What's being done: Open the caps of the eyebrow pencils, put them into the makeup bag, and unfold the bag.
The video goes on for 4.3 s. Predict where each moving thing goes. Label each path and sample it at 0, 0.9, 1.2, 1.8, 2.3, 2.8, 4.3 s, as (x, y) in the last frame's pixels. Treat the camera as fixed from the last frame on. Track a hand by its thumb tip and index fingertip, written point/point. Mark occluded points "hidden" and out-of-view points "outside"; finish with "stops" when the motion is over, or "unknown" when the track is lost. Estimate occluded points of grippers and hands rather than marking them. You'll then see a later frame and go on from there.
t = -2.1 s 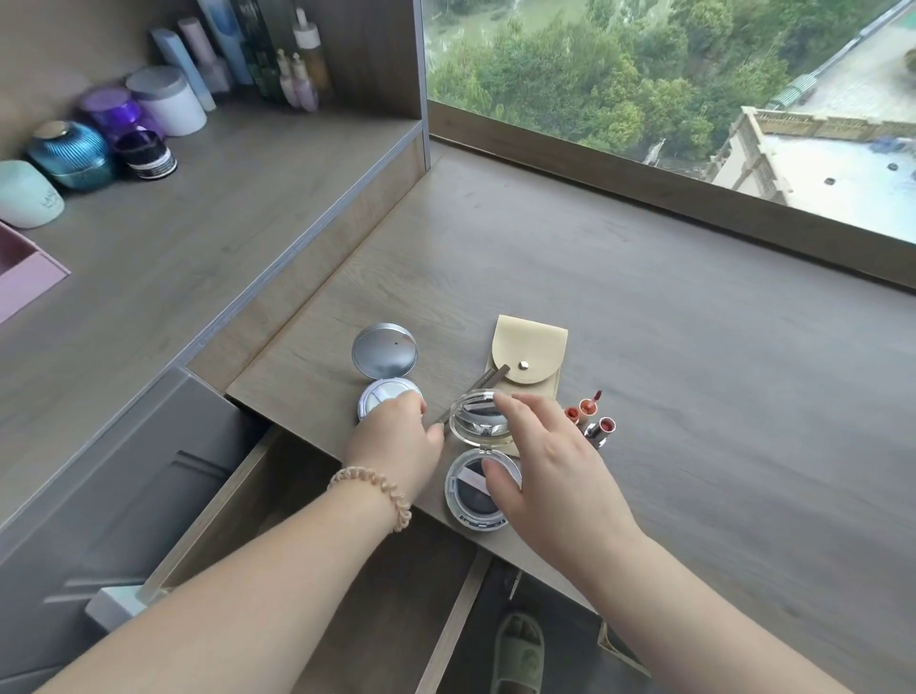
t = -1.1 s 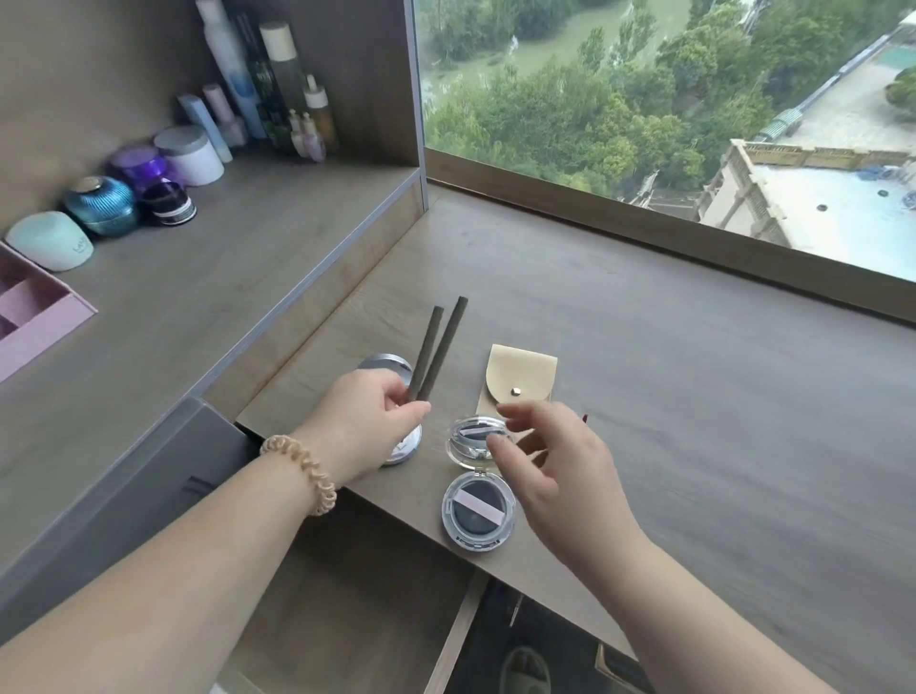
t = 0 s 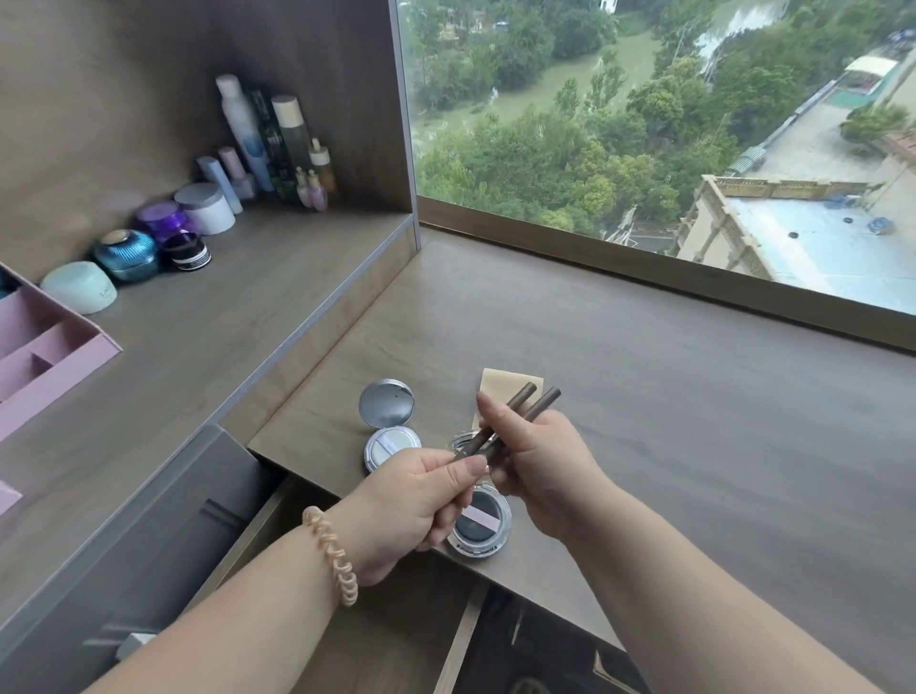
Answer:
brown eyebrow pencil: (521, 422) (571, 472) (581, 482) (567, 484) stops
brown eyebrow pencil: (497, 419) (463, 414) (503, 425) (552, 429) (589, 392) (584, 375) (581, 479)
left hand: (487, 462)/(465, 503) (461, 439)/(467, 474) (498, 449)/(503, 487) (546, 471)/(533, 513) (565, 419)/(546, 457) (565, 398)/(555, 448) (562, 521)/(534, 542)
right hand: (474, 391)/(484, 427) (624, 464)/(616, 456) (603, 505)/(575, 461) (530, 401)/(524, 440) (586, 356)/(578, 388) (566, 349)/(562, 387) (588, 504)/(600, 452)

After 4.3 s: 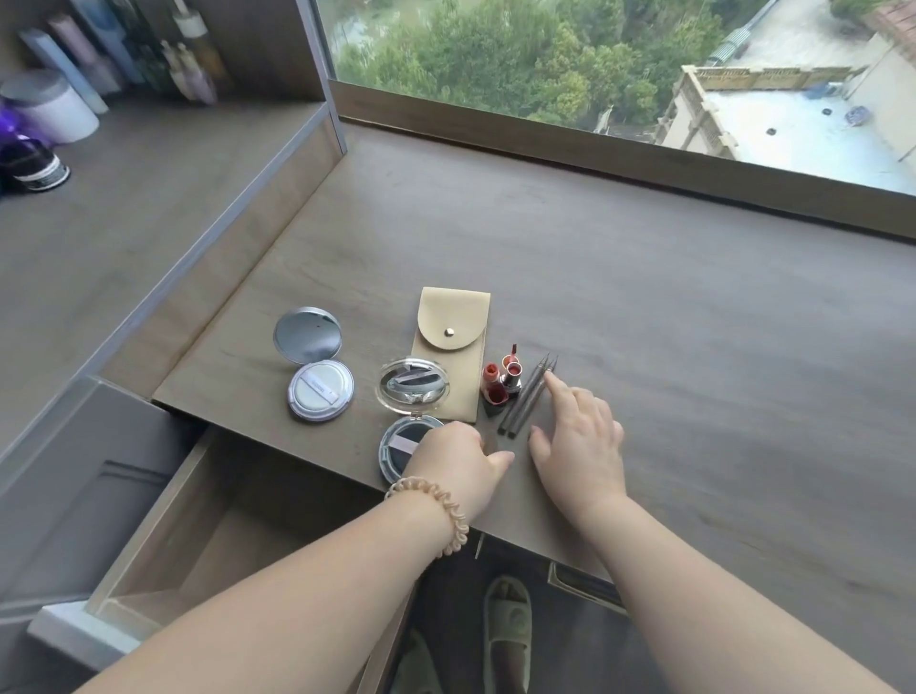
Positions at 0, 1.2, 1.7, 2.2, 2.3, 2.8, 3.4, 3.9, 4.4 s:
clear compact with black puff: (411, 425) (411, 425) (411, 425) (411, 425) (411, 425) (423, 399) (408, 421) stops
beige makeup brush pouch: (448, 353) (448, 353) (444, 326) (446, 307) (451, 290) (449, 283) (360, 164) (144, 253) hidden
left hand: (508, 447)/(477, 471) (495, 366)/(470, 383) (424, 318)/(413, 320) (418, 300)/(408, 301) (416, 300)/(406, 300) (409, 336)/(416, 333) (344, 289)/(360, 278) (379, 305)/(389, 269) (319, 397)/(354, 352)
right hand: (538, 426)/(551, 369) (501, 293)/(500, 284) (457, 352)/(439, 318) (467, 302)/(476, 314) (478, 289)/(481, 303) (475, 275)/(472, 285) (469, 206)/(462, 198) (385, 258)/(388, 250) (443, 189)/(432, 214)

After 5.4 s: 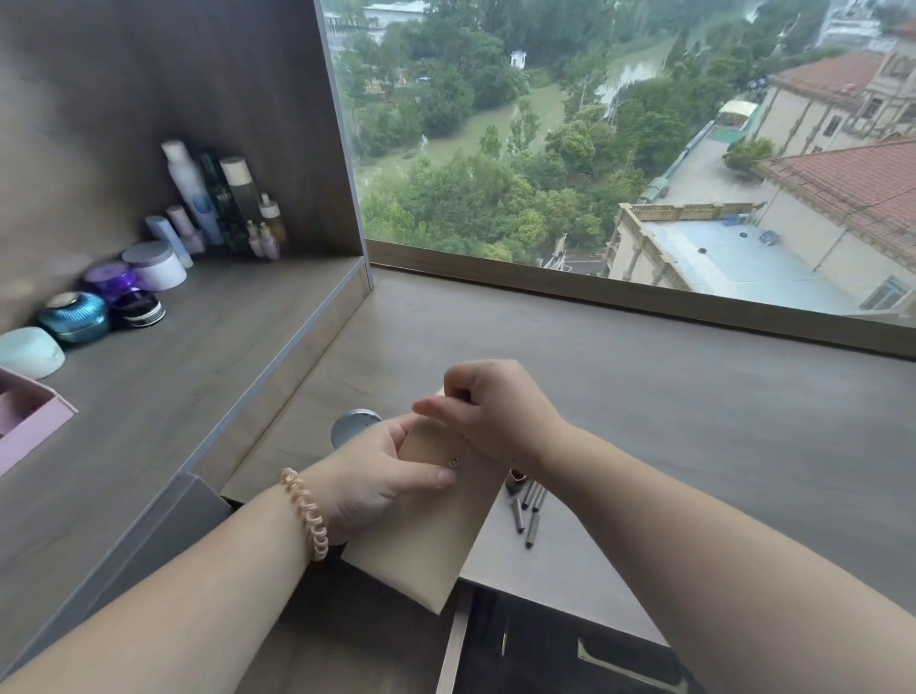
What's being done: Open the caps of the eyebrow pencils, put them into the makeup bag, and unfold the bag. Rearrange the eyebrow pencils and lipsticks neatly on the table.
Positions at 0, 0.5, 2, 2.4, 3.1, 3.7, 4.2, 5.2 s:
beige makeup brush pouch: (432, 501) (448, 486) (433, 459) (443, 441) (535, 493) (771, 565) outside outside
left hand: (458, 482)/(468, 441) (467, 480)/(480, 445) (440, 463)/(446, 446) (448, 433)/(449, 421) (511, 501)/(514, 459) (738, 579)/(735, 531) (909, 615)/(902, 575) (750, 521)/(734, 510)
right hand: (414, 396)/(469, 414) (443, 354)/(497, 377) (438, 370)/(444, 363) (457, 421)/(456, 400) (549, 483)/(546, 454) (778, 562)/(780, 540) outside (788, 534)/(777, 517)

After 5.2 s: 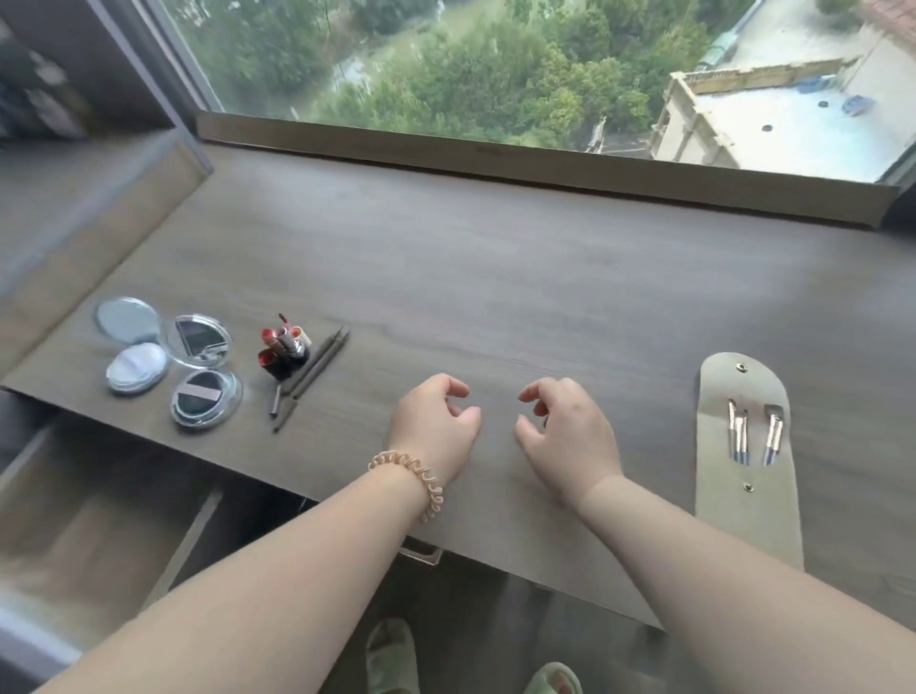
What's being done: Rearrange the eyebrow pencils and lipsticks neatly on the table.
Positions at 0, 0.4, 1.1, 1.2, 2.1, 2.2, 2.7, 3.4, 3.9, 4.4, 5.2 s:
brown eyebrow pencil: (311, 363) (311, 363) (305, 371) (315, 368) (560, 416) (600, 430) (661, 461) (663, 456) stops
brown eyebrow pencil: (321, 365) (321, 365) (315, 366) (323, 365) (571, 414) (614, 429) (680, 463) (682, 457) stops
bunch of red lipsticks: (283, 349) (283, 349) (283, 349) (283, 349) (283, 349) (283, 349) (283, 349) (283, 349) (283, 349) (282, 349) (335, 365)
short brown pencil caps: (281, 409) (283, 405) (286, 398) (292, 399) (498, 423) (548, 434) (634, 444) (650, 457) (662, 466) stops
left hand: (474, 402)/(467, 391) (274, 376)/(238, 392) (287, 397)/(269, 395) (289, 399)/(273, 401) (507, 416)/(493, 425) (554, 427)/(544, 429) (647, 447)/(628, 445) (616, 425)/(592, 413) (256, 388)/(251, 389) (272, 373)/(248, 335) (323, 379)/(337, 358)
right hand: (521, 416)/(521, 399) (332, 384)/(335, 388) (303, 361)/(311, 344) (305, 363)/(317, 350) (550, 431)/(556, 421) (591, 446)/(597, 433) (660, 475)/(673, 460) (644, 455)/(642, 443) (349, 384)/(351, 361) (284, 367)/(296, 313) (336, 372)/(329, 355)

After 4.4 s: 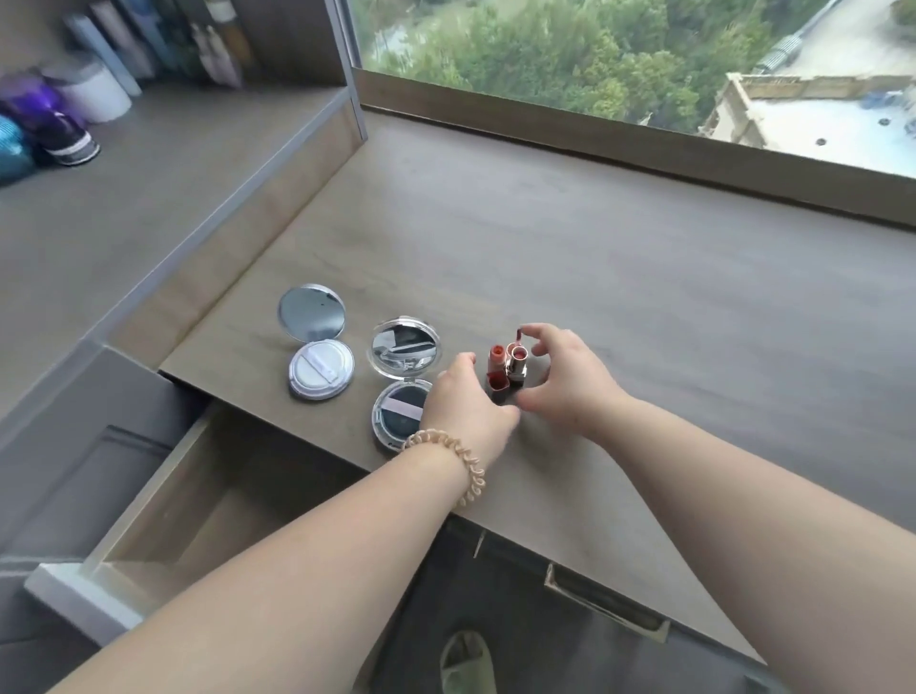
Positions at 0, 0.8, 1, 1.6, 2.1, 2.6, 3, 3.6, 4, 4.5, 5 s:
clear compact with black puff: (405, 389) (405, 389) (405, 389) (405, 389) (405, 389) (405, 389) (405, 389) (405, 389) (405, 389) (402, 386) (473, 391)
silver compact with white puff: (318, 348) (318, 348) (318, 348) (318, 348) (318, 348) (318, 348) (318, 348) (318, 348) (318, 348) (315, 343) (369, 329)
bunch of red lipsticks: (507, 369) (577, 397) (665, 435) (886, 527) (876, 501) (870, 501) (869, 499) (871, 506) stops
left hand: (512, 402)/(469, 348) (569, 415)/(578, 390) (661, 455)/(670, 426) (885, 556)/(887, 527) (875, 528)/(866, 496) (864, 533)/(857, 489) (858, 527)/(846, 476) (787, 530)/(763, 490) (439, 456)/(434, 453) (332, 381)/(289, 342) (397, 371)/(352, 326)
right hand: (514, 392)/(520, 327) (586, 409)/(571, 385) (679, 451)/(664, 423) (903, 552)/(876, 512) (895, 529)/(868, 490) (889, 533)/(857, 477) (890, 536)/(865, 474) outside (469, 449)/(484, 402) (364, 433)/(422, 359) (444, 434)/(495, 371)

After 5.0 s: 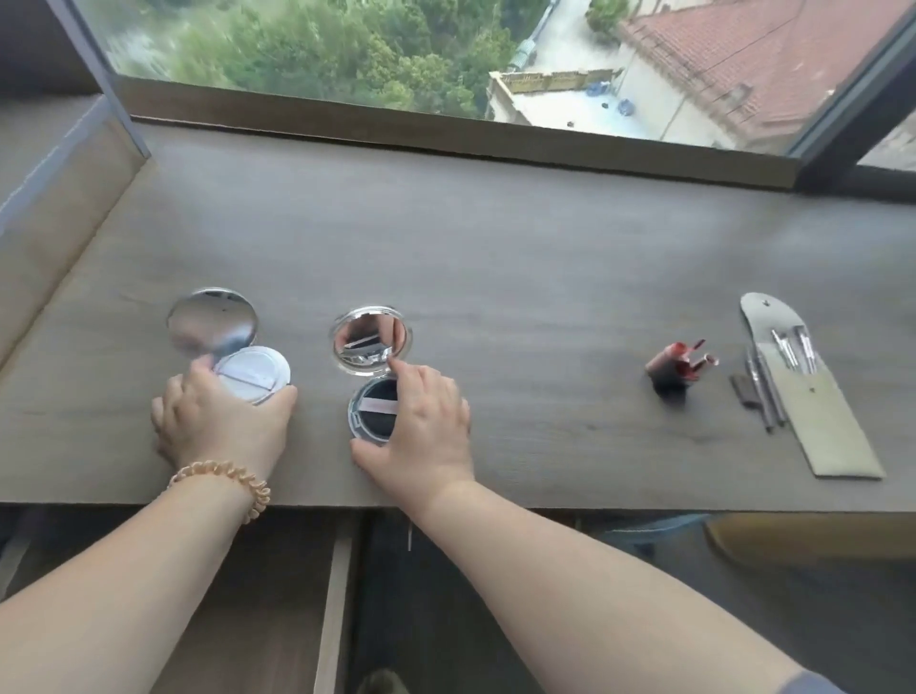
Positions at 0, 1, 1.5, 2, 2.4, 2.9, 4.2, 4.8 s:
clear compact with black puff: (375, 384) (767, 365) (733, 369) (724, 367) (727, 357) (737, 354) (739, 357) (749, 354)
silver compact with white puff: (239, 355) (627, 358) (619, 356) (618, 353) (620, 347) stops
left hand: (287, 389)/(216, 358) (659, 385)/(600, 351) (641, 389)/(593, 349) (641, 384)/(593, 345) (639, 380)/(595, 336) (640, 379)/(593, 334) (640, 381)/(596, 336) (648, 387)/(600, 337)
right hand: (360, 433)/(391, 357) (749, 404)/(779, 348) (718, 406)/(747, 354) (705, 405)/(741, 355) (706, 388)/(745, 336) (723, 403)/(779, 334) (727, 400)/(759, 337) (737, 400)/(784, 333)

